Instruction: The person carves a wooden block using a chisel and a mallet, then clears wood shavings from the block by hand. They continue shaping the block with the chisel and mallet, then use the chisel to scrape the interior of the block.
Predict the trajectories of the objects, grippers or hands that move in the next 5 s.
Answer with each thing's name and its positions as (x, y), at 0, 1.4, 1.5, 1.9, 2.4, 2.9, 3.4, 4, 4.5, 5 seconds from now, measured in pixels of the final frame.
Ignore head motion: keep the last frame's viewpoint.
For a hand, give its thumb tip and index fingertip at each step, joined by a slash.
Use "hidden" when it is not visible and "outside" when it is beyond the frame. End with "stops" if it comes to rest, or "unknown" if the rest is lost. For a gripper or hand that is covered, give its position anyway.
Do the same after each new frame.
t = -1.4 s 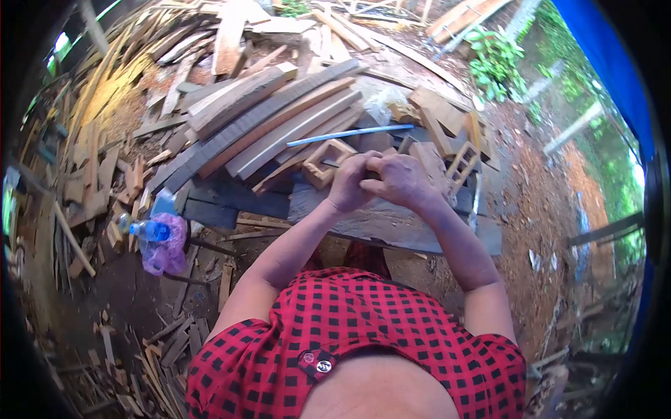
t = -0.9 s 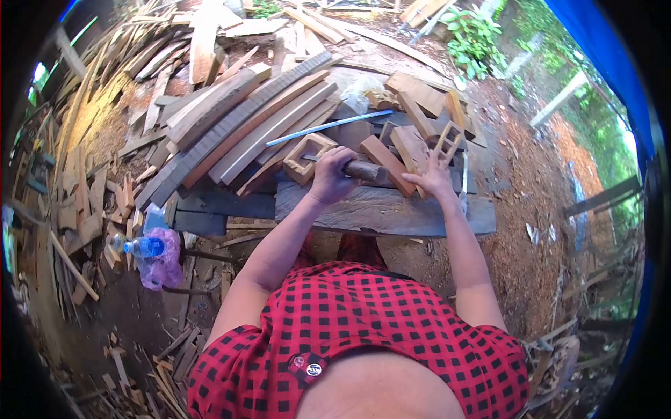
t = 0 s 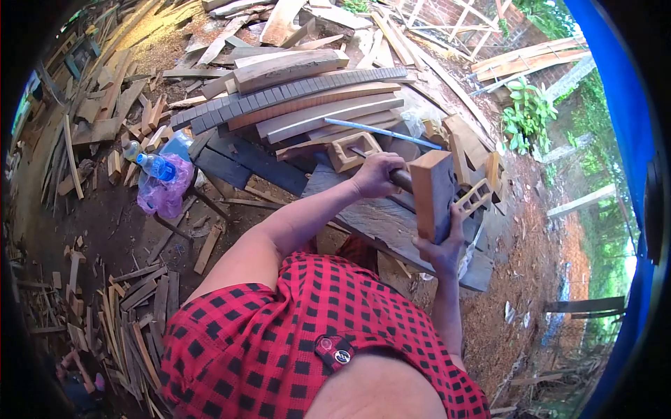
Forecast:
chisel with dark wooden handle: (390, 172) (394, 167) (395, 166) (394, 163) (394, 165) (392, 163) (383, 146) (390, 172) stops
thick wooden block mallet: (433, 196) (441, 198) (485, 199) (451, 194) (478, 192) (521, 208) (467, 182) (451, 195) stops
left hand: (402, 188)/(401, 173) (405, 184)/(402, 167) (404, 182)/(402, 165) (405, 179)/(401, 161) (406, 183)/(402, 166) (408, 179)/(401, 163) (401, 163)/(396, 151) (397, 187)/(398, 169) (351, 173)/(331, 138) (352, 171)/(334, 148)
right hand: (421, 236)/(456, 203) (433, 230)/(464, 202) (457, 228)/(482, 202) (432, 227)/(463, 197) (449, 227)/(482, 198) (464, 226)/(491, 202) (451, 207)/(475, 190) (430, 190)/(431, 170) (402, 191)/(404, 179) (401, 187)/(403, 176)

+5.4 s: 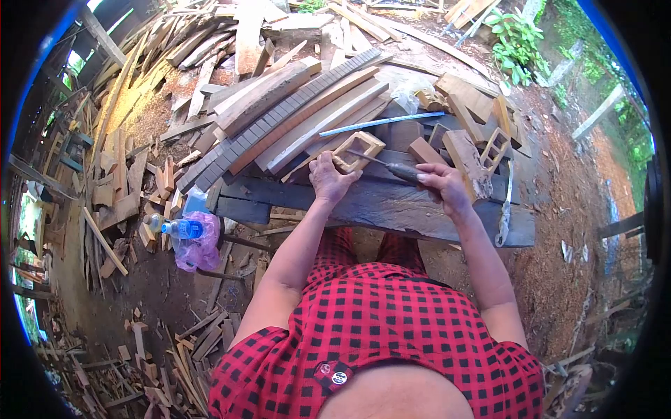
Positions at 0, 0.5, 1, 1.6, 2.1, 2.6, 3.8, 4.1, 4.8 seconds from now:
chisel with dark wooden handle: (392, 167) (422, 177) (418, 180) (416, 180) (416, 180) (417, 181) stops
hollowed rectangular wooden block: (356, 152) (348, 171) (330, 167) (261, 255) (283, 220) (329, 199) (374, 174) stops
left hand: (358, 175)/(333, 158) (347, 192)/(329, 164) (329, 190)/(311, 160) (245, 257)/(261, 258) (289, 240)/(257, 222) (332, 220)/(308, 191) (365, 194)/(350, 167) (364, 194)/(348, 166) (363, 194)/(344, 163)
right hand: (424, 175)/(419, 168) (434, 200)/(441, 186) (428, 210)/(437, 191) (427, 209)/(434, 190) (427, 210)/(434, 192) (427, 208)/(436, 194) (424, 217)/(436, 203) stops

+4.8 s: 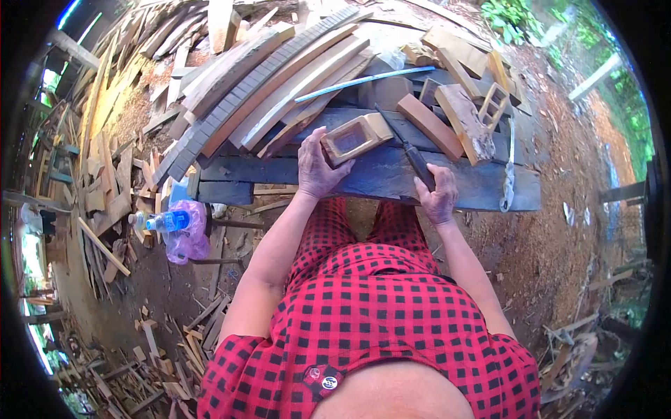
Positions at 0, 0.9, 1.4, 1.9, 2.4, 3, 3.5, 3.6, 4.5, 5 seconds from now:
chisel with dark wooden handle: (408, 148) (395, 170) (395, 159) (397, 161) (396, 164) (397, 159) (394, 151) (394, 150) (388, 144) (385, 145)
thick wooden block mallet: (464, 123) (464, 123) (464, 123) (464, 123) (464, 123) (464, 123) (468, 100) (498, 107) (481, 157) (479, 156)
hollowed rectangular wooden block: (355, 139) (350, 146) (350, 146) (354, 141) (346, 144) (326, 166) stops
left hand: (349, 161)/(323, 128) (358, 181)/(331, 143) (356, 180)/(333, 144) (372, 176)/(348, 127) (392, 168)/(389, 142) (412, 179)/(409, 160) (407, 163)/(398, 150) (410, 164)/(400, 151) (403, 159)/(398, 147) (404, 156)/(396, 147)
right hand: (419, 180)/(429, 166) (434, 184)/(433, 174) (433, 162)/(432, 158) (434, 164)/(433, 162) (426, 160)/(432, 160) (463, 115)/(472, 99) (477, 126)/(486, 110) (494, 133)/(503, 112) (483, 181)/(503, 138) (482, 178)/(502, 132)

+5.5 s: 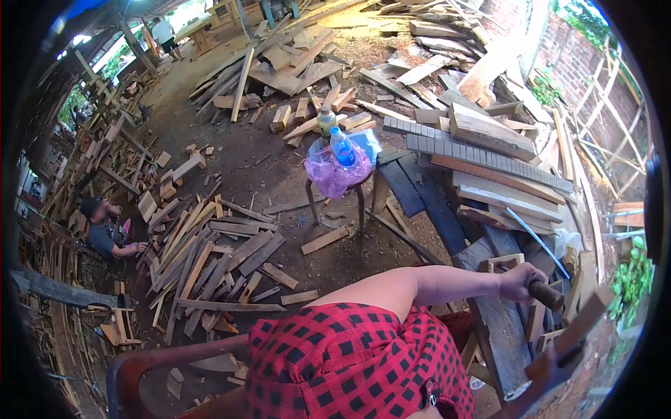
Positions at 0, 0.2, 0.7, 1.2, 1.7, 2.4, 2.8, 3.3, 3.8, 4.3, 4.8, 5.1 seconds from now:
chisel with dark wooden handle: (532, 286) (532, 285) (532, 284) (528, 293) (521, 297) (518, 302) (525, 300) (524, 302) (522, 303) (522, 300) (524, 298) (531, 304)
thick wooden block mallet: (571, 332) (579, 318) (560, 306) stops
left hand: (530, 304)/(536, 295) (532, 304)/(537, 294) (531, 304)/(536, 293) (517, 300)/(531, 276) (493, 291)/(508, 251) (496, 286)/(509, 254) (496, 288)/(508, 254) (503, 285)/(509, 259) (499, 285)/(507, 258) (500, 286)/(507, 257) (510, 299)/(527, 270) (528, 321)/(546, 307)
right hand: (552, 346)/(582, 335) (563, 332)/(584, 326) (557, 329)/(572, 316) (540, 318)/(546, 307) (528, 329)/(534, 309) (521, 333)/(531, 313) (525, 332)/(535, 313) (522, 332)/(532, 318) (523, 332)/(532, 318) (525, 327)/(532, 316) (533, 319)/(535, 311) (550, 298)/(543, 306)

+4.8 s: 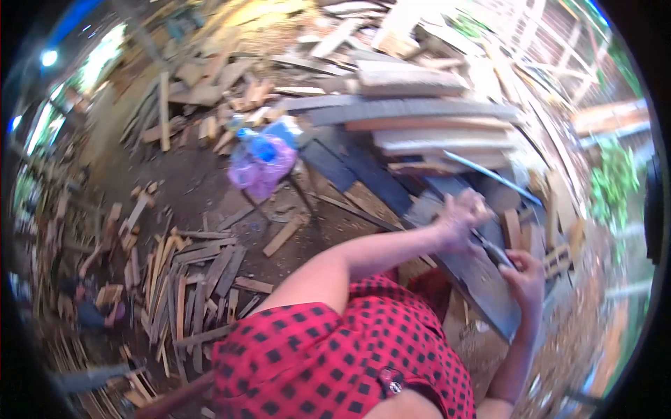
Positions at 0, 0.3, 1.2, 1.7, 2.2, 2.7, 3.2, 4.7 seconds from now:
chisel with dark wooden handle: (488, 246) (497, 251) (499, 237) (501, 238) (499, 241) (499, 238) (500, 239) (492, 240)
thick wooden block mallet: (533, 240) (533, 240) (533, 258) (537, 269) (539, 281) stops
left hand: (475, 248)/(484, 212) (500, 271)/(516, 251) (503, 255)/(505, 241) (504, 255)/(508, 242) (501, 256)/(506, 246) (500, 257)/(504, 245) (501, 257)/(503, 246) (496, 253)/(498, 241)
right hand: (505, 267)/(506, 257) (518, 240)/(514, 249) (522, 281)/(543, 265) (525, 311)/(564, 285) (517, 311)/(546, 283) (511, 320)/(543, 290) (516, 312)/(546, 288) (519, 317)/(543, 295)

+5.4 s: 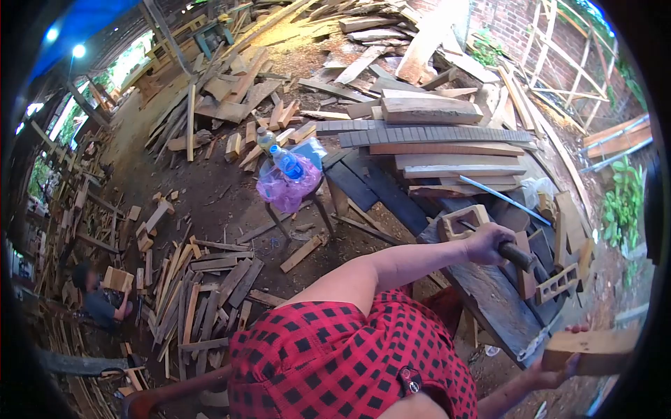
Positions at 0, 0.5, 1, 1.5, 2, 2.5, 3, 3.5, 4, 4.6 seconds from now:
chisel with dark wooden handle: (501, 247) (500, 249) (495, 249) (492, 244) (489, 254) (487, 254) (488, 248) (490, 244) (488, 233) (488, 235)
thick wooden block mallet: (591, 352) (593, 350) (585, 345) (548, 302) (542, 313) (540, 313) (567, 325) (546, 297) (543, 286) (574, 304)
left hand: (504, 261)/(505, 249) (499, 263)/(504, 251) (495, 262)/(499, 249) (494, 259)/(498, 244) (492, 265)/(494, 252) (490, 265)/(493, 252) (490, 261)/(495, 249) (492, 257)/(490, 244) stops
right hand: (566, 350)/(580, 324) (573, 346)/(580, 324) (553, 342)/(572, 323) (529, 316)/(540, 305) (525, 327)/(538, 318) (518, 330)/(539, 315) (538, 338)/(561, 322) (518, 325)/(537, 309) (520, 315)/(550, 298) (541, 313)/(565, 296)

